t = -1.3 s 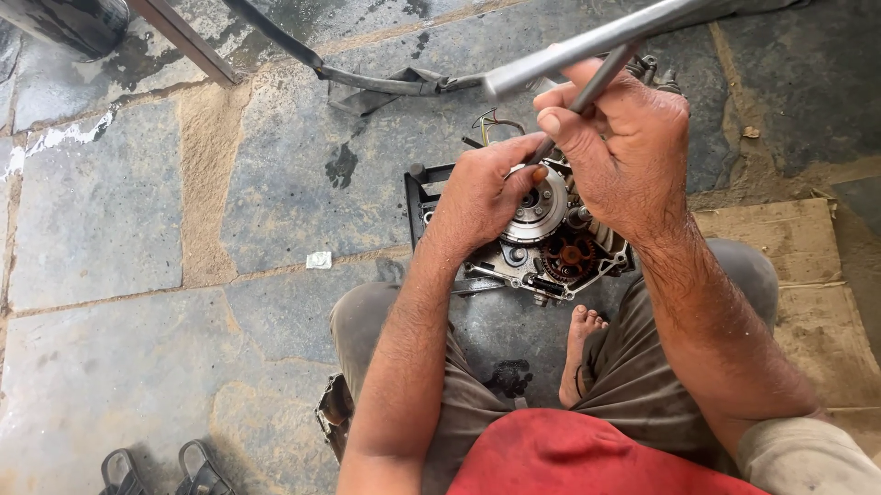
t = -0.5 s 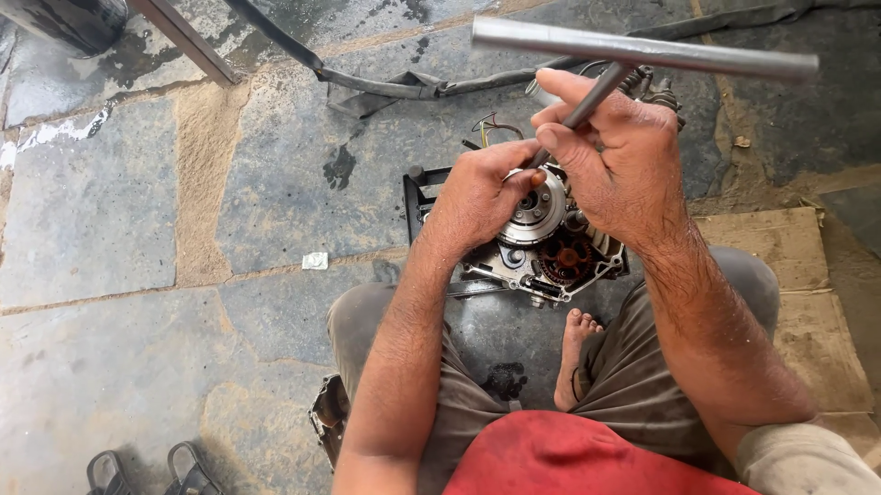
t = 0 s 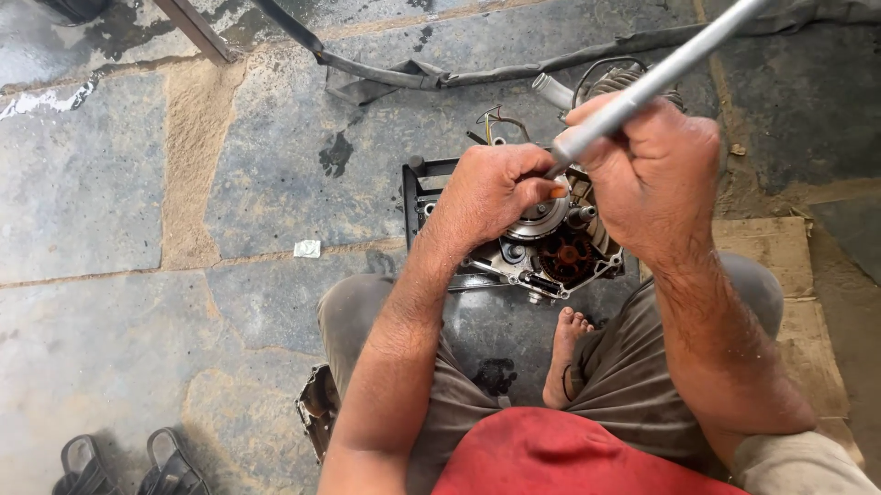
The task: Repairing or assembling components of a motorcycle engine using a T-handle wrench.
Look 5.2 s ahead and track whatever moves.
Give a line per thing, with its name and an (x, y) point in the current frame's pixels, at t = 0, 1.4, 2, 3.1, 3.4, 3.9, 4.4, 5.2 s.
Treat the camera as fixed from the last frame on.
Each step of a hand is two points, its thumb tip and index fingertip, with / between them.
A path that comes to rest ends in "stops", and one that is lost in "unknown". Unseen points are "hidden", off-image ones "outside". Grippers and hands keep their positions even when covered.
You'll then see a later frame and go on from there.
steel T-handle wrench: (614, 121) (585, 108) (613, 110) (640, 93) (642, 99) (640, 107) (605, 107) (616, 106)
left hand: (564, 192)/(556, 171) (578, 208)/(542, 163) (558, 204)/(563, 147) (539, 189)/(548, 164) (539, 188)/(550, 163) (542, 184)/(558, 152) (547, 184)/(534, 166) (569, 200)/(532, 156)
right hand: (571, 123)/(581, 119) (549, 153)/(568, 98) (557, 147)/(556, 117) (573, 118)/(585, 123) (570, 124)/(584, 123) (559, 129)/(574, 127) (537, 148)/(550, 89) (550, 141)/(568, 97)

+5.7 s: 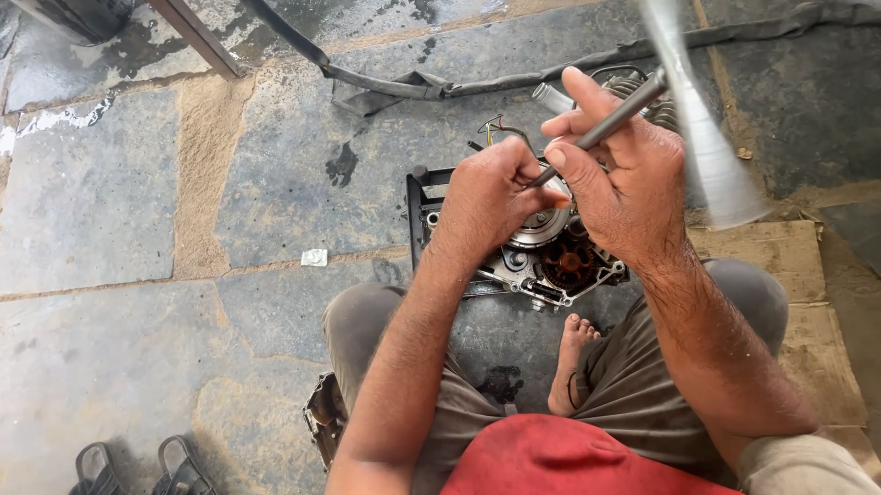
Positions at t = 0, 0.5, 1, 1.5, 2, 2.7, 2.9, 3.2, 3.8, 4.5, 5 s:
steel T-handle wrench: (621, 113) (622, 111) (628, 126) (684, 106) (683, 102) (648, 130) (656, 112) (652, 107) (630, 115) (667, 118) (658, 139)
left hand: (562, 205)/(528, 176) (558, 197)/(546, 174) (552, 207)/(545, 154) (514, 190)/(518, 164) (515, 209)/(517, 170) (527, 218)/(533, 167) (529, 223)/(535, 169) (527, 214)/(535, 167) (516, 202)/(525, 174) (546, 214)/(554, 196) (546, 222)/(556, 201)
right hand: (551, 145)/(572, 84) (555, 146)/(579, 80) (558, 153)/(570, 103) (625, 117)/(630, 117) (617, 117)/(625, 121) (591, 143)/(608, 128) (594, 146)/(598, 133) (591, 137)/(586, 107) (595, 135)/(571, 140) (658, 149)/(627, 149) (693, 142)/(628, 152)

